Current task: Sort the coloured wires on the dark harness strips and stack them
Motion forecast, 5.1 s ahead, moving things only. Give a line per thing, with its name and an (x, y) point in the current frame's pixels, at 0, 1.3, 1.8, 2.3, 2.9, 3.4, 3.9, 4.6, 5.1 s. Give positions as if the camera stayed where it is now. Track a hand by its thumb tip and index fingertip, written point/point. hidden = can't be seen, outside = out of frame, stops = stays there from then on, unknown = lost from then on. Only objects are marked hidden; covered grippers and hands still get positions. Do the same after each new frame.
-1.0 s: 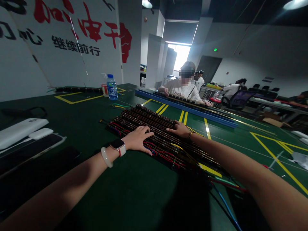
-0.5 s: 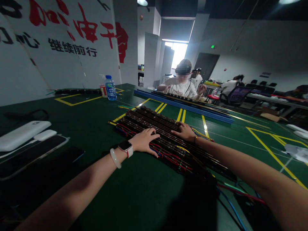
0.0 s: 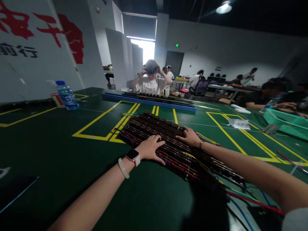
bundle of dark harness strips: (173, 146) hidden (264, 145) (299, 170) outside stops
short dark harness strip with yellow and green wires: hidden hidden hidden hidden hidden hidden hidden (277, 150) (133, 162)

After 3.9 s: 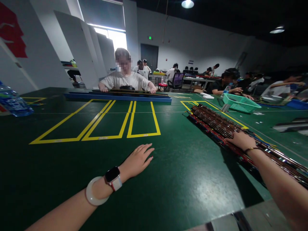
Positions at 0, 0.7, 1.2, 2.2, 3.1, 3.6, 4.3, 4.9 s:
short dark harness strip with yellow and green wires: hidden (221, 119) (108, 153) (108, 158) (105, 157) (103, 158) (104, 158) (106, 158)
left hand: (152, 159)/(155, 150) (151, 158)/(157, 151) (163, 201)/(170, 205) (164, 152)/(172, 155) (159, 151)/(162, 156) (163, 153)/(164, 157) (163, 162)/(155, 173) (168, 158)/(167, 169)
right hand: (225, 138)/(233, 140) (226, 119)/(229, 121) (142, 152)/(140, 149) (162, 150)/(161, 152) (159, 140)/(159, 140) (166, 133)/(163, 135) (163, 136)/(161, 139) (158, 154)/(161, 152)

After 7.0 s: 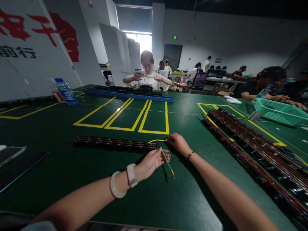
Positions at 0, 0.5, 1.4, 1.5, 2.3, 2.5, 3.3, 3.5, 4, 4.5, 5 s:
short dark harness strip with yellow and green wires: (116, 144) (116, 145) (117, 146) (118, 146) (123, 140) stops
left hand: (163, 148)/(167, 152) (164, 149)/(167, 153) (163, 159)/(155, 168) (162, 160)/(156, 170) (142, 150)/(146, 142) (151, 147)/(151, 142) (166, 148)/(168, 151) (165, 148)/(169, 152) (164, 148)/(169, 154) (164, 148)/(168, 155) (164, 154)/(156, 164)
right hand: (166, 140)/(168, 142) (176, 134)/(173, 135) (168, 140)/(167, 139) (162, 149)/(162, 139) (165, 152)/(166, 152) (165, 152)/(165, 152) (168, 154)/(172, 154) (171, 160)/(173, 158) (174, 138)/(175, 140) (172, 135)/(173, 137) (172, 138)/(174, 142)

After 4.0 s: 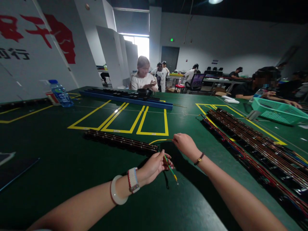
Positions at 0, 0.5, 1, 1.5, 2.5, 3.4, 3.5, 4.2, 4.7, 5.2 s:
left hand: (164, 150)/(169, 157) (164, 151)/(168, 158) (164, 157)/(156, 168) (172, 164)/(167, 174) (164, 152)/(165, 154) (164, 150)/(169, 153) (167, 153)/(169, 153) (166, 152)/(170, 156) (167, 157)/(158, 171) (150, 140)/(146, 150)
right hand: (174, 140)/(175, 142) (172, 136)/(173, 139) (172, 139)/(174, 144) (164, 156)/(162, 143) (165, 160)/(163, 158) (173, 153)/(173, 154) (174, 145)/(174, 147) (169, 143)/(171, 144) (171, 140)/(171, 141) (156, 154)/(157, 143)

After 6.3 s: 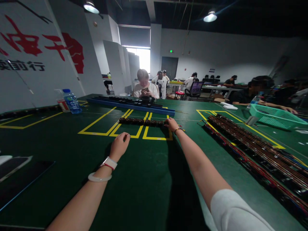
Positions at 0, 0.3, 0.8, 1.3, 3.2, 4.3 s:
left hand: (130, 135)/(130, 138) (130, 136)/(130, 138) (130, 136)/(131, 138) (130, 137)/(131, 138) (142, 155)/(145, 148) (142, 156)/(144, 142)
right hand: (165, 125)/(165, 122) (167, 125)/(169, 119) (248, 149)/(256, 148) (256, 157)/(267, 160) (131, 145)/(131, 145) (168, 157)/(166, 150)

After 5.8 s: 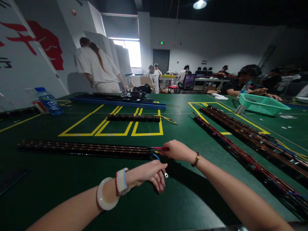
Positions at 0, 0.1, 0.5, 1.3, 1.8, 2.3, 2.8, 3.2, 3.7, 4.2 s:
left hand: (169, 164)/(165, 176) (168, 166)/(162, 180) (163, 152)/(168, 154) (162, 153)/(164, 156) (162, 153)/(165, 154) (162, 154)/(164, 158) (162, 155)/(163, 159) (163, 155)/(165, 158) (162, 156)/(164, 161) (161, 159)/(162, 159)
right hand: (161, 153)/(165, 154) (162, 153)/(165, 154) (164, 151)/(167, 154) (165, 159)/(168, 160) (167, 154)/(169, 158) (163, 138)/(165, 143) (161, 139)/(167, 148) (163, 164)/(170, 171) (153, 140)/(159, 146) (129, 149)/(136, 150)

